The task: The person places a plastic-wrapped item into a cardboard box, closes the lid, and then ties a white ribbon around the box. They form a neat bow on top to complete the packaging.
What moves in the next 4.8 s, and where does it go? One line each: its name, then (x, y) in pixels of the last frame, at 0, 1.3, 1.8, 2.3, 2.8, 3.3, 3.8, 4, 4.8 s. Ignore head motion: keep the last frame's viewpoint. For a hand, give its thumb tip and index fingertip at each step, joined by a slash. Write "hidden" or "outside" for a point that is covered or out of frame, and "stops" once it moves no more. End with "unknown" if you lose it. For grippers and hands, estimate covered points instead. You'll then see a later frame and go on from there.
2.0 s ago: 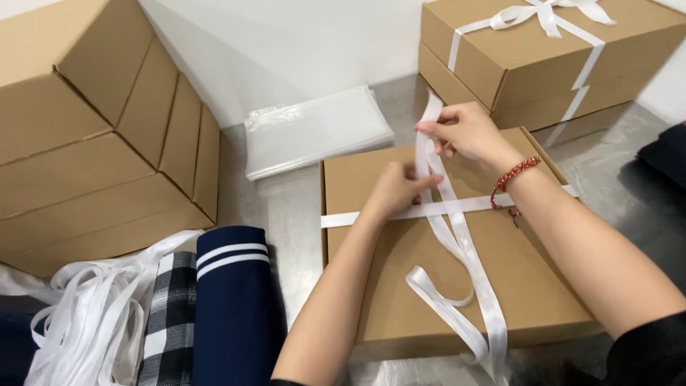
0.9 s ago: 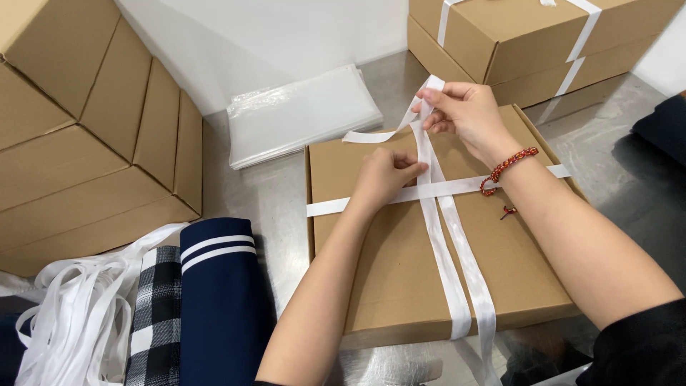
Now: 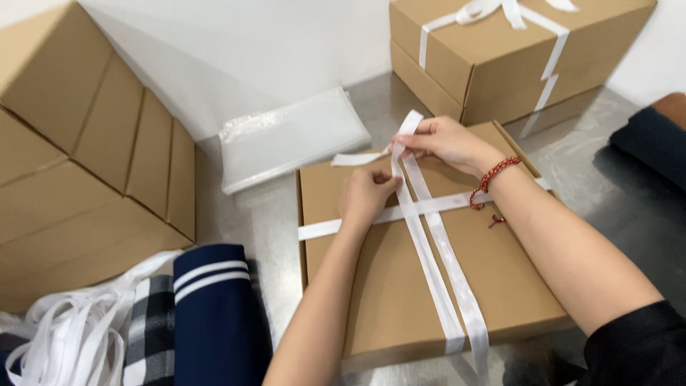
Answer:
left hand: (399, 185)/(393, 183) (396, 166)/(392, 166) (380, 154)/(368, 150) (447, 251)/(431, 223) (456, 245)/(421, 229) (440, 239)/(422, 234) (442, 211)/(419, 203) (409, 197)/(399, 199) (385, 158)/(375, 157)
right hand: (398, 138)/(399, 143) (402, 185)/(410, 185) (403, 178)/(410, 179) (404, 176)/(409, 176) (401, 177)/(406, 176) (402, 176)/(405, 175) (402, 176)/(404, 175) (403, 173)/(404, 173) (402, 169)/(404, 167)

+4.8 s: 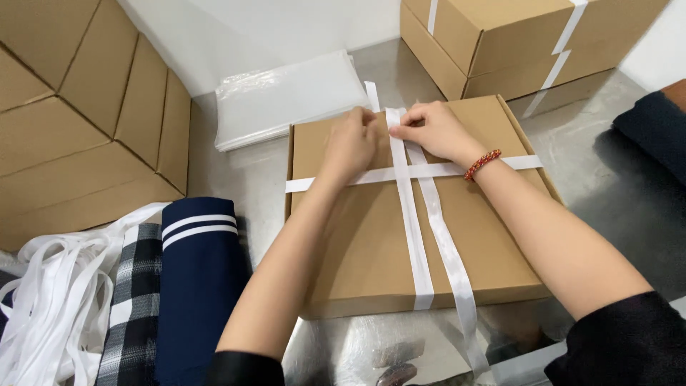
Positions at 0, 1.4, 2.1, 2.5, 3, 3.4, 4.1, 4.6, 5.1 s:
left hand: (380, 125)/(370, 125) (447, 229)/(439, 208) (431, 174)/(422, 164) (402, 183)/(390, 163) (366, 205)/(379, 165) (386, 196)/(382, 192) (392, 200)/(398, 166) (382, 198)/(407, 182) (384, 202)/(406, 179)
right hand: (397, 138)/(399, 137) (393, 120)/(395, 118) (394, 118)/(396, 116) (394, 117)/(395, 115) (394, 111)/(397, 111) (396, 99)/(396, 100) (552, 72)/(536, 72) (591, 184)/(681, 121) (473, 192)/(479, 190)

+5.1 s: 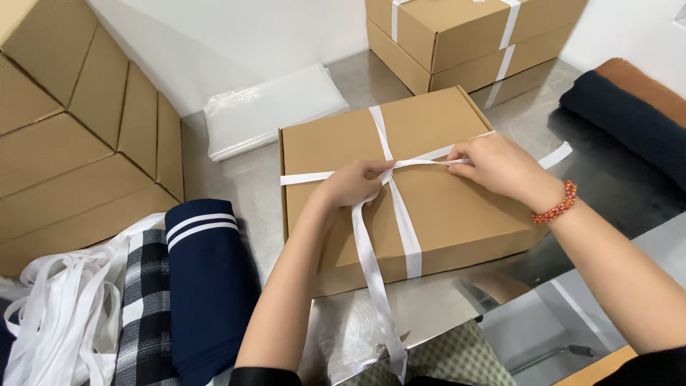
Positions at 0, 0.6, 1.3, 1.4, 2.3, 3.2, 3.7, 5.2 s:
left hand: (376, 186)/(393, 165) (371, 171)/(363, 156) (341, 120)/(339, 144) (336, 92)/(339, 120) (345, 95)/(355, 99) (398, 150)/(410, 138) (414, 143)/(419, 133) (386, 165)/(417, 151)
right hand: (454, 170)/(459, 168) (427, 140)/(444, 160) (434, 111)/(422, 124) (437, 101)/(427, 116) (439, 114)/(425, 102) (424, 142)/(402, 135) (421, 147)/(398, 143) (434, 128)/(426, 137)

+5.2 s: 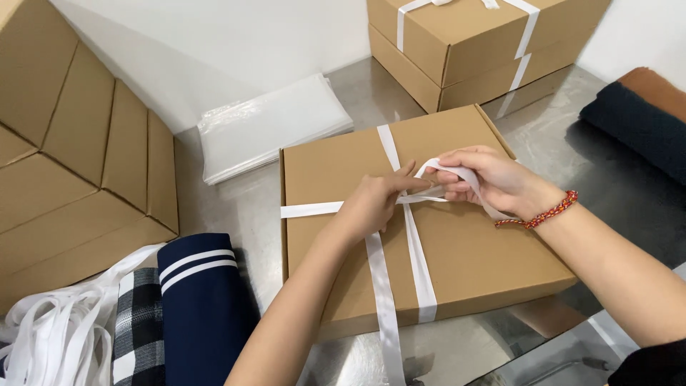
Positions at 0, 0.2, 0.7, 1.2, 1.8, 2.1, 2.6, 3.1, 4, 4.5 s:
white satin ribbon: (407, 197) (406, 200) (404, 200) (406, 201) (406, 202) (406, 202) (401, 179) (400, 186) (411, 186) (405, 189)
left hand: (391, 200)/(425, 186) (386, 186)/(420, 173) (384, 188)/(422, 177) (387, 190)/(426, 175) (387, 192)/(427, 176) (384, 194)/(425, 176) (339, 175)/(364, 164) (340, 166)/(347, 153) (407, 191)/(407, 184) (399, 192)/(402, 187)
right hand: (443, 158)/(435, 168) (445, 166)/(430, 169) (430, 180)/(420, 178) (434, 180)/(423, 176) (436, 180)/(424, 181) (436, 179)/(425, 181) (474, 173)/(480, 181) (491, 161)/(489, 175) (442, 174)/(437, 140) (472, 203)/(461, 193)

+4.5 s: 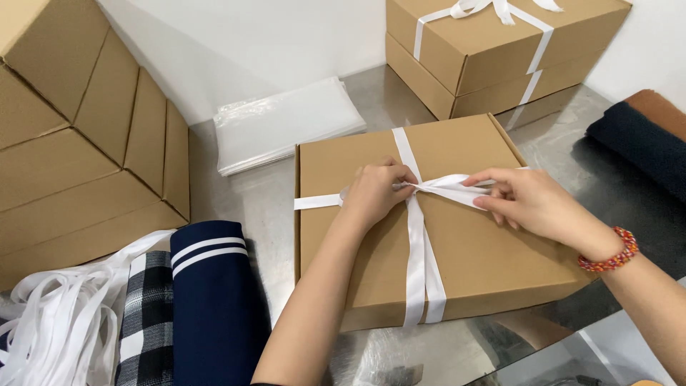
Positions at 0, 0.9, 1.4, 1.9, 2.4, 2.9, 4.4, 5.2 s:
white satin ribbon: (414, 188) (409, 189) (412, 184) (411, 182) (410, 179) (413, 182) (419, 195) (402, 203)
left hand: (407, 191)/(411, 186) (359, 195)/(354, 190) (383, 161)/(376, 182) (377, 163)/(375, 179) (370, 168)/(366, 182) (354, 165)/(348, 178) (404, 197)/(409, 189) (313, 201)/(310, 188)
right hand: (479, 203)/(468, 194) (479, 180)/(484, 188) (473, 154)/(475, 152) (460, 151)/(461, 145) (476, 148)/(476, 149) (508, 163)/(507, 170) (444, 232)/(452, 241) (404, 227)/(404, 231)

